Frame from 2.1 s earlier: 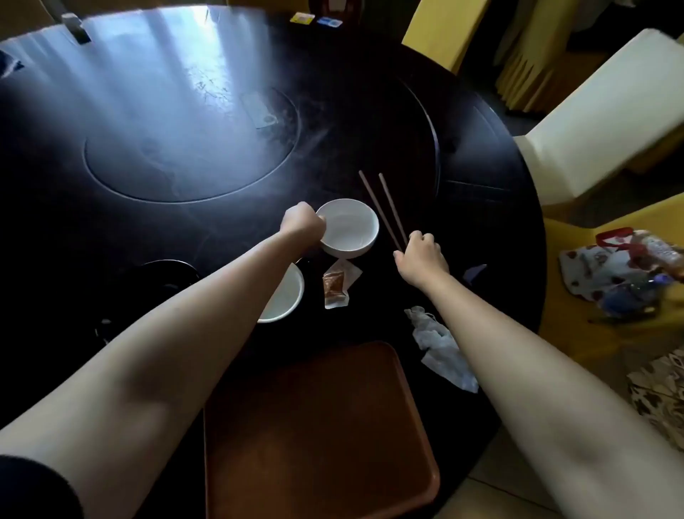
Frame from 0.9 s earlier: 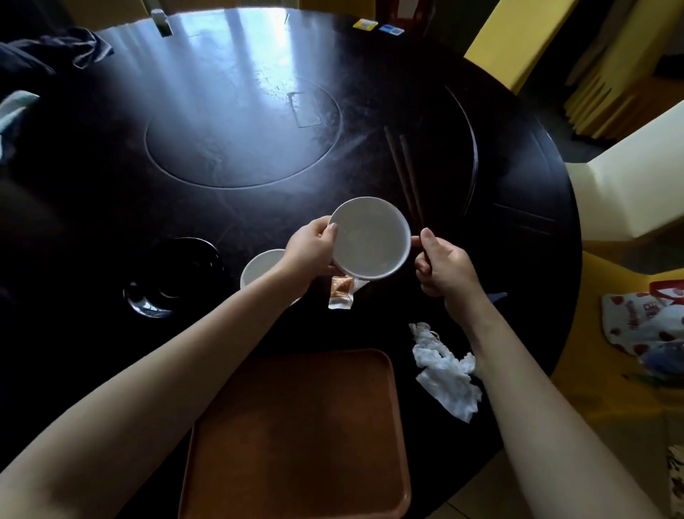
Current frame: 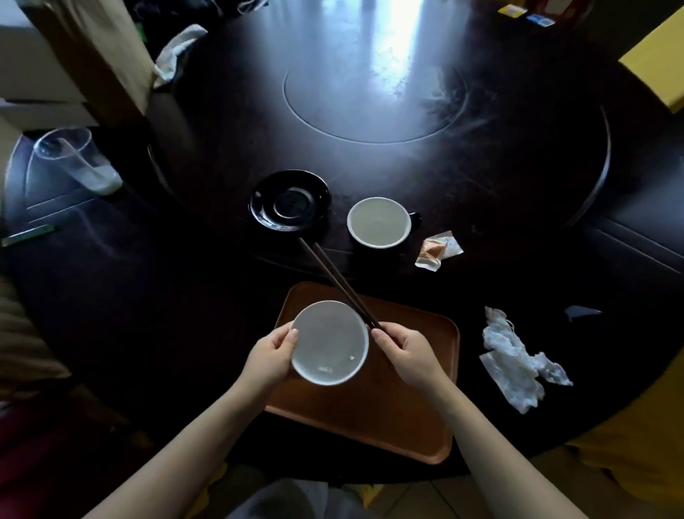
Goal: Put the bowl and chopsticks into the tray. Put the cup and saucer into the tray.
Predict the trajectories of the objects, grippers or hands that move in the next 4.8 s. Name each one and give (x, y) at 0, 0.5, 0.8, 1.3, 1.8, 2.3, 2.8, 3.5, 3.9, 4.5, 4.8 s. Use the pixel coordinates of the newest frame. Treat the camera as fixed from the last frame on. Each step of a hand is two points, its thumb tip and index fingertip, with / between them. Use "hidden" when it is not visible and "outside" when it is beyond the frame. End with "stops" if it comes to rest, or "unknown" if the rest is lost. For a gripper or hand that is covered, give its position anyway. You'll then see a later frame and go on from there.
white bowl: (329, 342) (321, 341) (318, 341) (318, 341) (318, 341) (318, 342) (324, 326) stops
pair of dark chopsticks: (347, 291) (357, 316) (354, 312) (365, 308) (367, 315) (367, 313) (370, 305) (383, 310) stops
black cup with white inside: (379, 223) (379, 223) (379, 223) (379, 223) (379, 223) (379, 223) (379, 223) (379, 223) (380, 224) (492, 279) (493, 338)
black saucer: (290, 201) (290, 201) (290, 201) (290, 201) (290, 201) (290, 201) (290, 201) (290, 202) (295, 204) (415, 310) (427, 380)
left hand: (297, 327)/(307, 318) (290, 329)/(298, 320) (279, 274)/(271, 263) (302, 276)/(306, 276) (302, 284)/(304, 283) (298, 310)/(305, 305) (301, 297)/(306, 292) (272, 228)/(271, 223) (273, 232)/(262, 220) (376, 323)/(374, 316) (389, 391)/(388, 386)
right hand: (373, 332)/(364, 326) (382, 342)/(378, 350) (384, 333)/(380, 350) (381, 324)/(380, 312) (382, 332)/(383, 317) (385, 325)/(385, 313) (386, 322)/(380, 308) (401, 232)/(390, 245) (399, 239)/(387, 244) (515, 301)/(494, 312) (515, 357)/(496, 367)

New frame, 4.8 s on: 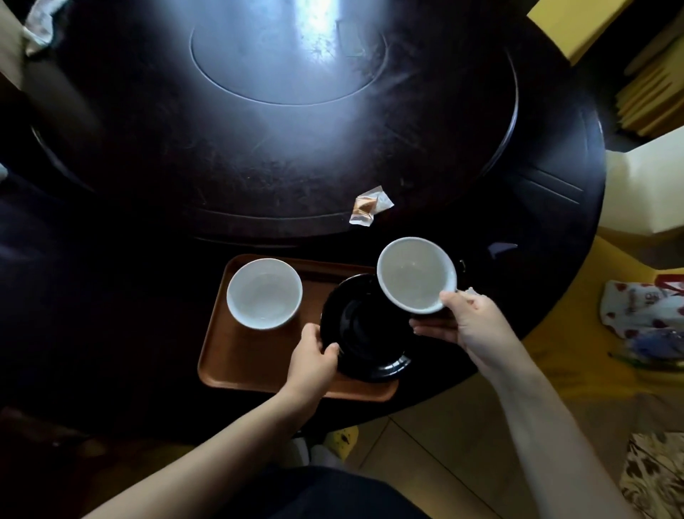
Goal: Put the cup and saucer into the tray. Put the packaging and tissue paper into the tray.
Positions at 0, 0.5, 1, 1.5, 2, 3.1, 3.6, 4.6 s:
black cup with white inside: (417, 275) (366, 305) (356, 300) (354, 297) (353, 290) stops
black saucer: (369, 327) (349, 334) (353, 316) stops
crumpled white tissue: (443, 281) (443, 281) (443, 281) (443, 281) (443, 281) (437, 277) (445, 270) (428, 276)
white tissue: (451, 316) (451, 316) (451, 316) (451, 316) (451, 316) (437, 304) (448, 298) (431, 294)
left hand: (335, 344)/(333, 339) (320, 343)/(315, 338) (322, 328)/(319, 324) (325, 332)/(317, 323) (326, 332)/(318, 323) (383, 206)/(357, 200) (372, 198)/(364, 194) (384, 196)/(376, 188)
right hand: (439, 290)/(424, 302) (388, 318)/(372, 325) (375, 315)/(361, 317) (390, 292)/(389, 277) (389, 303)/(390, 296) (449, 305)/(442, 294) (455, 280)/(454, 274) (434, 280)/(434, 279)

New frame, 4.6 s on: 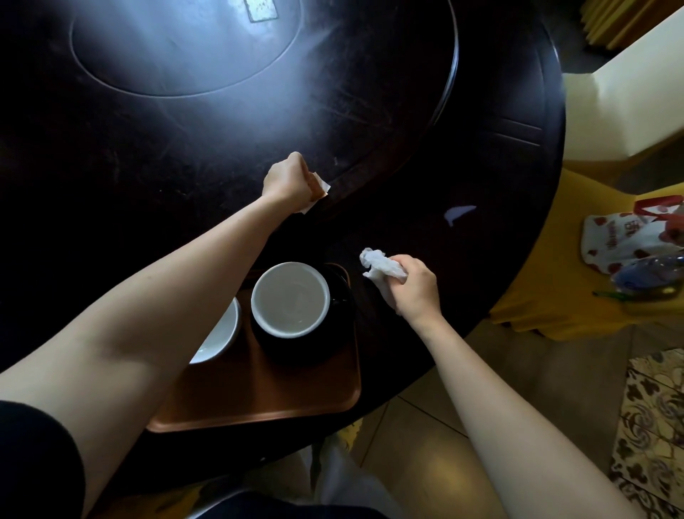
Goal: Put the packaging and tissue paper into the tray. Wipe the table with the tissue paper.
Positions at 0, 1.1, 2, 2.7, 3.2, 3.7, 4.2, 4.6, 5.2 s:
brown and white snack packet: (315, 190) (200, 397) (202, 388) (197, 398) stops
crumpled white tissue: (377, 263) (246, 373) (233, 376) (243, 375) stops
white tissue: (386, 281) (254, 428) (232, 397) (227, 391) (252, 405) (391, 304) (485, 232) (502, 186) (468, 193)
left hand: (313, 183)/(304, 175) (191, 403)/(185, 385) (176, 398)/(171, 372) (174, 414)/(168, 374) (247, 359)/(253, 350) (390, 311)/(397, 308) (420, 223)/(413, 198) (418, 226)/(404, 197) (416, 229)/(394, 200)
right hand: (385, 267)/(385, 265) (252, 391)/(252, 380) (256, 380)/(258, 369) (254, 388)/(256, 380) (288, 357)/(297, 352) (406, 296)/(404, 289) (503, 226)/(496, 226) (490, 201)/(487, 201) (461, 206)/(460, 194)

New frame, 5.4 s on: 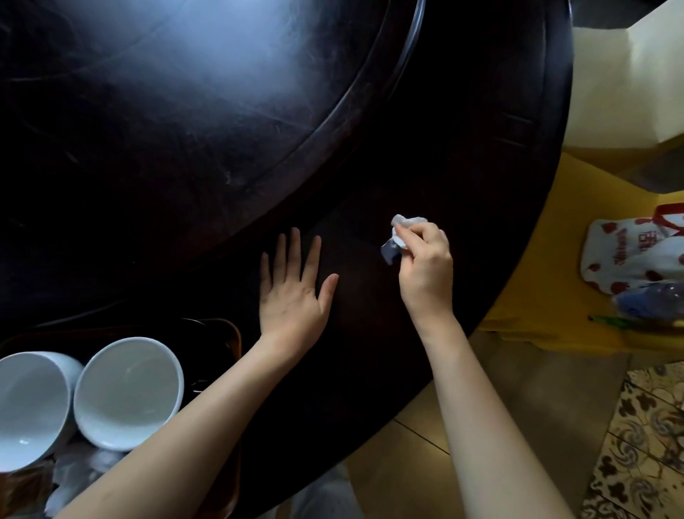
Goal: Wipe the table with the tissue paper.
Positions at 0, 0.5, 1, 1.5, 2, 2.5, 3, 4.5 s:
white tissue: (406, 229) (390, 244) (371, 261) (418, 233) (401, 230) (362, 312) (390, 296) (305, 382)
left hand: (335, 275)/(311, 233) (339, 304)/(315, 260) (337, 304)/(315, 260) (336, 304)/(315, 260) (337, 305)/(315, 259) (338, 306)/(315, 261) (336, 305)/(315, 261) (284, 362)/(291, 331)
right hand: (407, 242)/(401, 223) (391, 243)/(382, 245) (372, 259)/(368, 254) (428, 233)/(435, 224) (407, 235)/(406, 219) (369, 321)/(356, 309) (396, 291)/(397, 289) (297, 374)/(298, 369)

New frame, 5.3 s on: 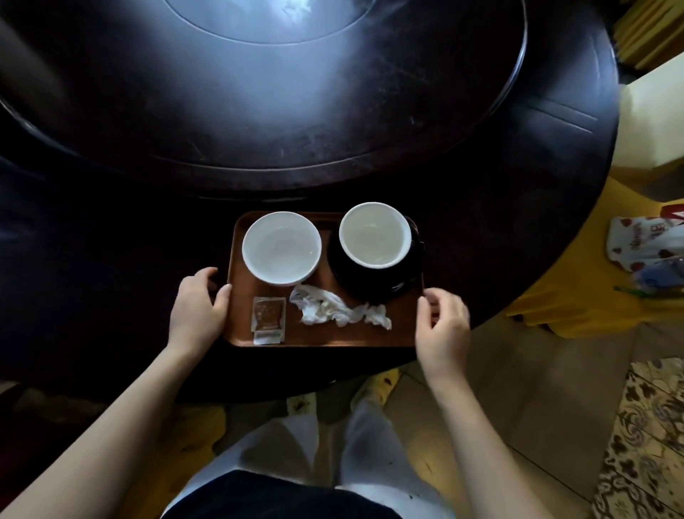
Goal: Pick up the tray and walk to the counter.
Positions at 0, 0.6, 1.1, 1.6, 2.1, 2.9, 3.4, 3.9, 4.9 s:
white bowl: (281, 248) (281, 248) (297, 245) (345, 225) (446, 216) outside hidden hidden hidden
pair of dark chopsticks: hidden (326, 220) (341, 220) (403, 200) (522, 219) outside hidden hidden hidden
black cup with white inside: (375, 235) (375, 235) (394, 232) (465, 229) (602, 286) hidden hidden hidden hidden
black saucer: (375, 268) (375, 268) (392, 262) (449, 263) (546, 318) outside hidden hidden hidden
brown and white snack packet: (268, 320) (268, 320) (280, 320) (316, 307) (366, 285) outside outside hidden hidden
crumpled white tissue: (324, 306) (324, 306) (339, 308) (383, 304) (441, 321) outside outside hidden hidden
white tissue: (374, 316) (374, 316) (394, 319) (446, 329) (503, 390) outside hidden hidden hidden
brown tray: (326, 280) (327, 281) (342, 281) (392, 275) (468, 298) outside hidden hidden hidden
left hand: (228, 285)/(216, 270) (233, 257)/(227, 269) (246, 254)/(243, 263) (287, 226)/(283, 234) (379, 188)/(370, 193) outside outside unknown
right hand: (425, 299)/(426, 291) (427, 276)/(426, 284) (442, 275)/(435, 285) (506, 280)/(488, 280) (614, 380)/(595, 362) outside unknown

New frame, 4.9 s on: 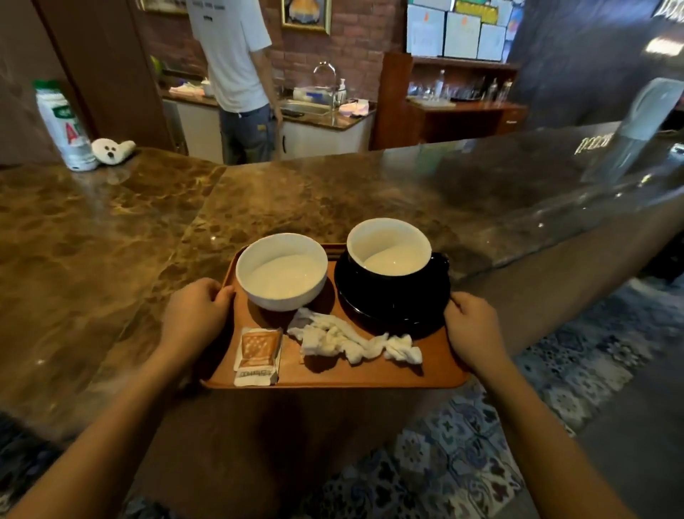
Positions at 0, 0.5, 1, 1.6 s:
white bowl: (282, 272) (294, 217) (303, 213) (304, 212)
pair of dark chopsticks: (336, 251) (331, 202) hidden hidden
black cup with white inside: (389, 254) (368, 205) stops
black saucer: (391, 297) (368, 237) (368, 228) (370, 226)
brown and white snack packet: (259, 355) (276, 272) (288, 262) (287, 257)
crumpled white tissue: (331, 337) (326, 261) (332, 251) (332, 246)
white tissue: (402, 350) (373, 273) (376, 260) (374, 256)
brown tray: (336, 318) (329, 250) (332, 242) (332, 241)
left hand: (231, 282)/(228, 299) (257, 219)/(251, 231) (268, 213)/(260, 223) (268, 214)/(261, 223)
right hand: (446, 298)/(455, 320) (411, 238)/(408, 251) (409, 231)/(407, 242) (412, 232)/(413, 244)

